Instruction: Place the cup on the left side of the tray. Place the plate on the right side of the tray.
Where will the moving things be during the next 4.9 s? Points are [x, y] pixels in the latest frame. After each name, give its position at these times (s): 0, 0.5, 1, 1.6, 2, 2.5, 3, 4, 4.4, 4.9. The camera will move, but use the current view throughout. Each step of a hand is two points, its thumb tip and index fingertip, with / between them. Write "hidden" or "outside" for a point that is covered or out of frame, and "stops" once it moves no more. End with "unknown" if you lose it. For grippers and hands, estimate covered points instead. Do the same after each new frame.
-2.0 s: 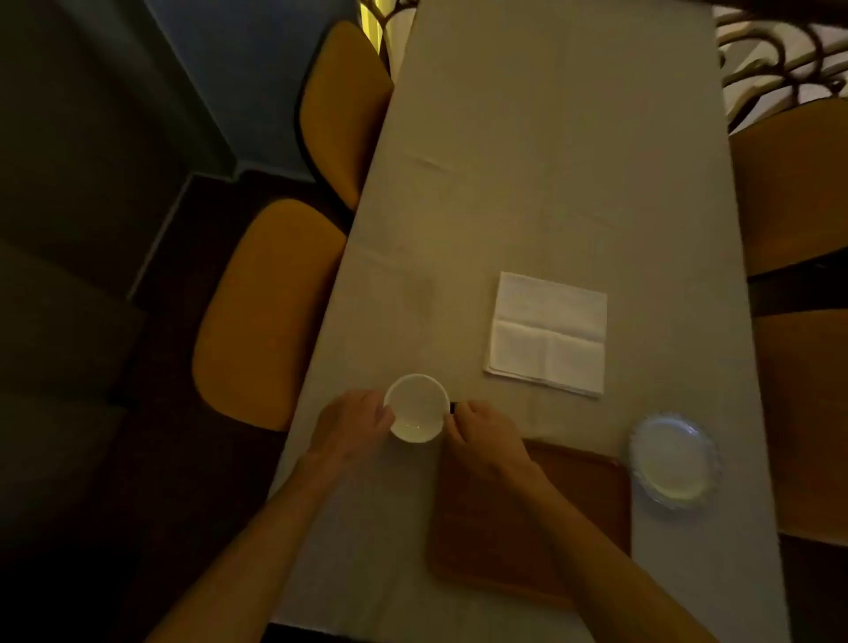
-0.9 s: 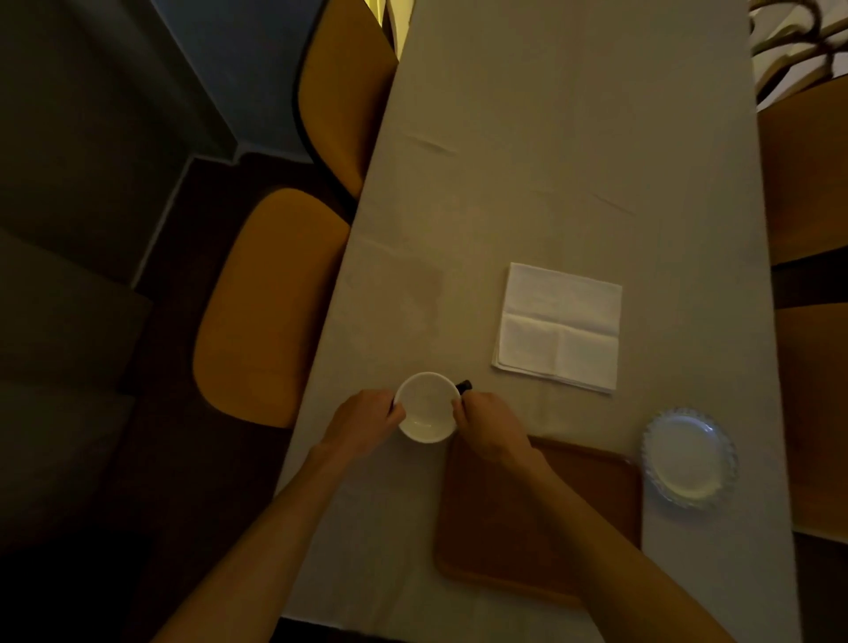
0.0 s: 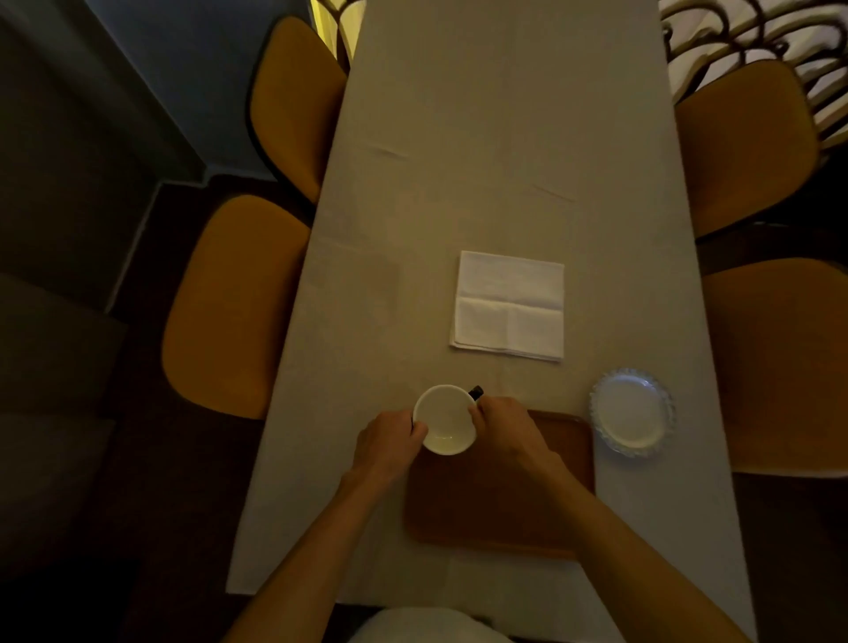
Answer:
black cup with white interior: [445, 419] [447, 433] [444, 436] stops
left hand: [417, 420]/[409, 438] [422, 443]/[412, 464] [418, 427]/[403, 446] [411, 437]/[395, 453] [408, 438]/[396, 459] [405, 426]/[397, 442] [436, 451]/[429, 444] [580, 470]/[569, 466] [613, 440]/[602, 440] [608, 408]/[590, 408]
right hand: [471, 408]/[476, 427] [467, 413]/[474, 423] [470, 421]/[481, 442] [467, 426]/[477, 447] [466, 428]/[476, 444] [489, 439]/[497, 448] [500, 460]/[509, 445] [664, 494]/[678, 485] [704, 464]/[715, 457] [685, 427]/[699, 429]

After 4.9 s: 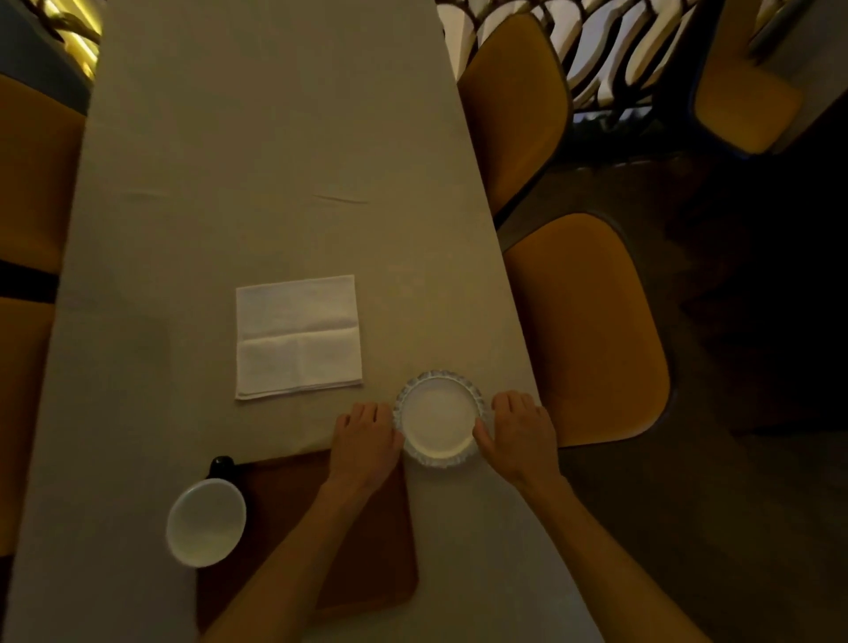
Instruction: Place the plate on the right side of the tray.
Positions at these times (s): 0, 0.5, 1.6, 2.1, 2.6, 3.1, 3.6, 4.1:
white plate with patterned rim: [440, 419] [439, 419] [414, 406] [369, 472] [359, 493] [362, 493] [369, 488] [371, 486]
left hand: [393, 429]/[386, 430] [391, 422]/[387, 427] [363, 413]/[359, 434] [313, 485]/[305, 509] [306, 506]/[296, 525] [304, 504]/[299, 519] [312, 498]/[306, 517] [308, 496]/[304, 521]
right hand: [482, 424]/[498, 422] [481, 421]/[493, 428] [460, 404]/[469, 414] [413, 465]/[426, 478] [402, 489]/[412, 500] [399, 488]/[410, 499] [407, 488]/[417, 500] [410, 483]/[419, 497]

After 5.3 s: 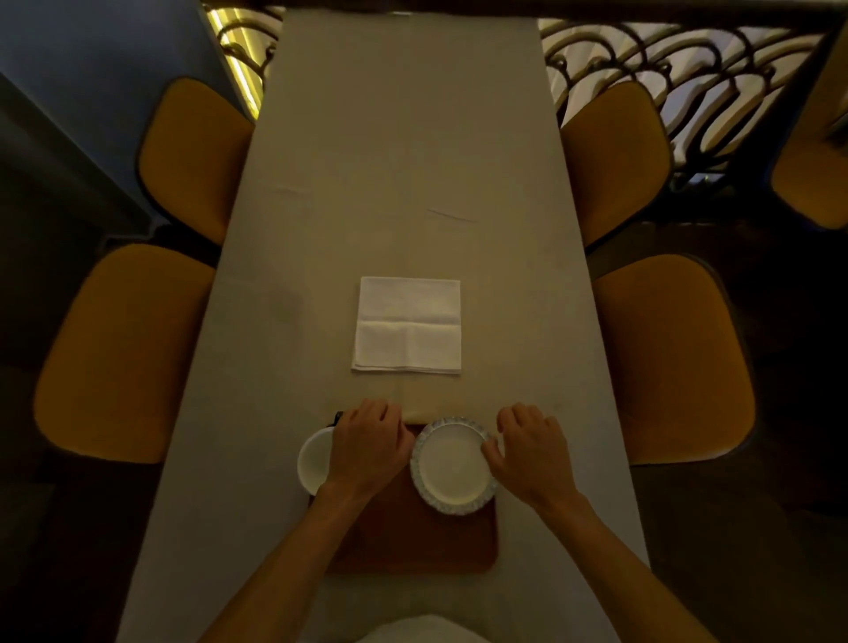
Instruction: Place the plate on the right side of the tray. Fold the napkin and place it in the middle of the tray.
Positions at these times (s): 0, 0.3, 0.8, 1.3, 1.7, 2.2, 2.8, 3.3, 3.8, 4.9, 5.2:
white napkin: [408, 325] [408, 325] [408, 325] [410, 331] [411, 330] [408, 328] [408, 349] [409, 349] [409, 349] [412, 350] [413, 343]
left hand: [397, 431]/[392, 433] [390, 407]/[382, 410] [372, 325]/[366, 320] [368, 281]/[365, 274] [369, 278]/[366, 277] [359, 290]/[361, 286] [361, 364]/[360, 363] [363, 341]/[351, 344] [365, 337]/[352, 343] [366, 335]/[354, 340] [380, 329]/[362, 326]
right hand: [494, 440]/[509, 440] [461, 416]/[474, 411] [444, 332]/[455, 325] [450, 288]/[456, 280] [455, 282]/[458, 282] [458, 293]/[459, 292] [460, 365]/[455, 365] [454, 347]/[462, 349] [449, 342]/[466, 338] [416, 324]/[417, 330] [422, 319]/[420, 325]

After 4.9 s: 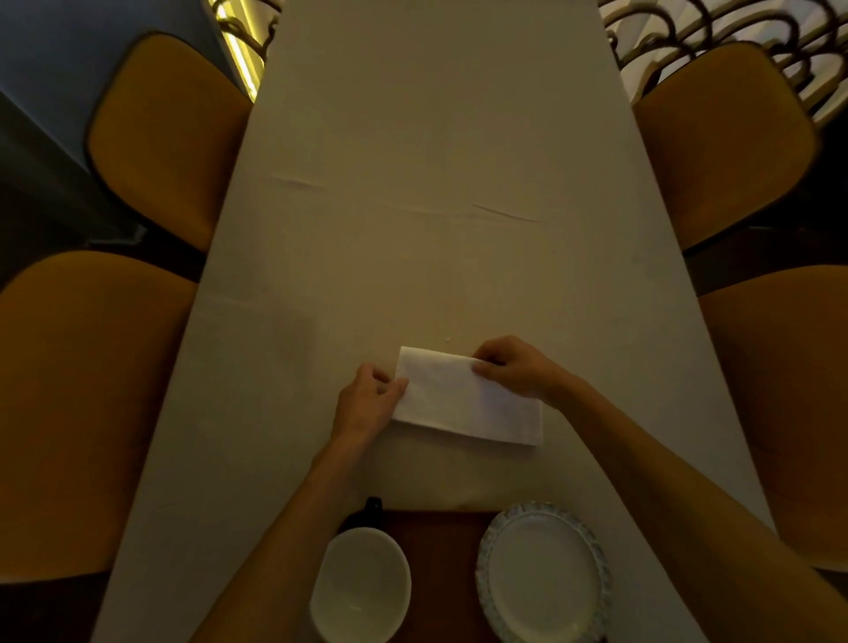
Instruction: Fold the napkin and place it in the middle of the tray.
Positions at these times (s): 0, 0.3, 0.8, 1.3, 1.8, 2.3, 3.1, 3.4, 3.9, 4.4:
white napkin: [466, 396] [470, 389] [477, 393] [481, 414] [510, 471] [535, 607] outside outside stops
left hand: [404, 377]/[387, 384] [428, 373]/[399, 366] [455, 399]/[450, 371] [441, 382]/[446, 371] [471, 417]/[472, 427] [494, 576]/[488, 567] outside outside outside outside
right hand: [474, 363]/[473, 370] [486, 358]/[480, 364] [499, 378]/[506, 354] [512, 385]/[512, 375] [542, 421]/[548, 419] [576, 554]/[562, 543] outside outside outside outside

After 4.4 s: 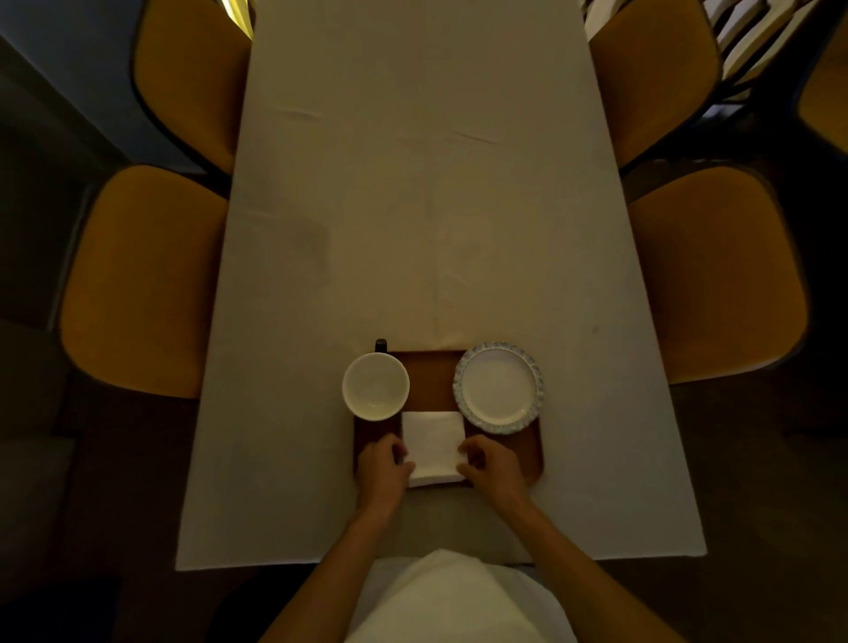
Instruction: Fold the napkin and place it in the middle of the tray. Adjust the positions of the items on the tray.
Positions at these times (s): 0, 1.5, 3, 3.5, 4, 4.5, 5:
left hand: [414, 467]/[406, 456] [407, 436]/[405, 449] [349, 368]/[339, 377] [345, 374]/[343, 381] [356, 357]/[348, 366] [345, 379]/[348, 397] [350, 376]/[349, 387]
right hand: [459, 470]/[462, 454] [493, 435]/[499, 450] [395, 365]/[409, 366] [392, 360]/[405, 367] [404, 362]/[421, 372] [405, 359]/[413, 357] [408, 369]/[420, 371]

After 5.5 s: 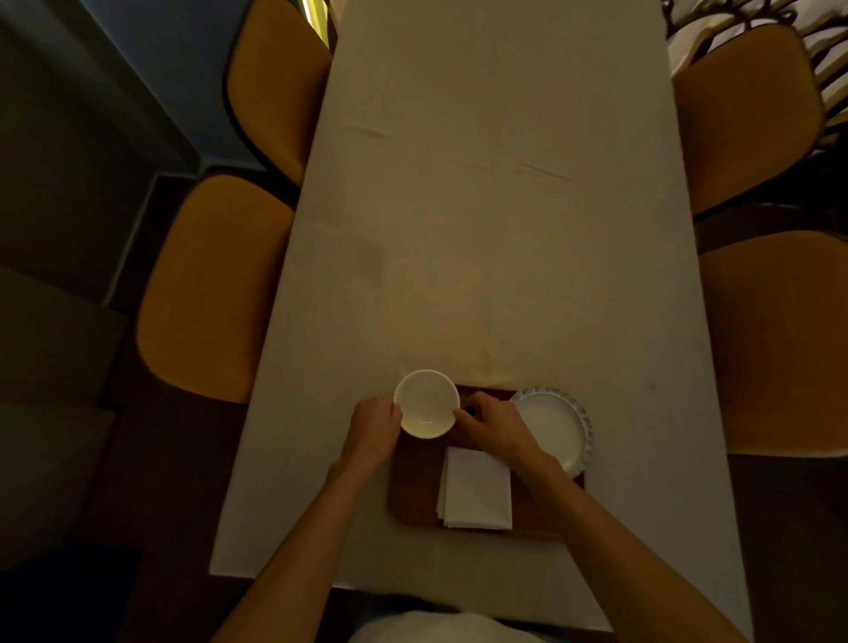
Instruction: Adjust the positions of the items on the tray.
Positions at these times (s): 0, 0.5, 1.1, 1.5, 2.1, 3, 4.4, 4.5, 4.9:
left hand: [393, 405]/[392, 419] [395, 408]/[392, 419] [387, 399]/[386, 399] [438, 412]/[437, 417] [507, 455]/[501, 453] [494, 437]/[493, 438] [493, 425]/[489, 428] [494, 429]/[487, 434] [496, 434]/[488, 439]
right hand: [454, 408]/[465, 412] [455, 402]/[465, 407] [484, 404]/[486, 411] [515, 418]/[528, 428] [598, 470]/[615, 481] [588, 439]/[594, 457] [590, 438]/[596, 453] [587, 431]/[592, 446] [592, 435]/[596, 441]

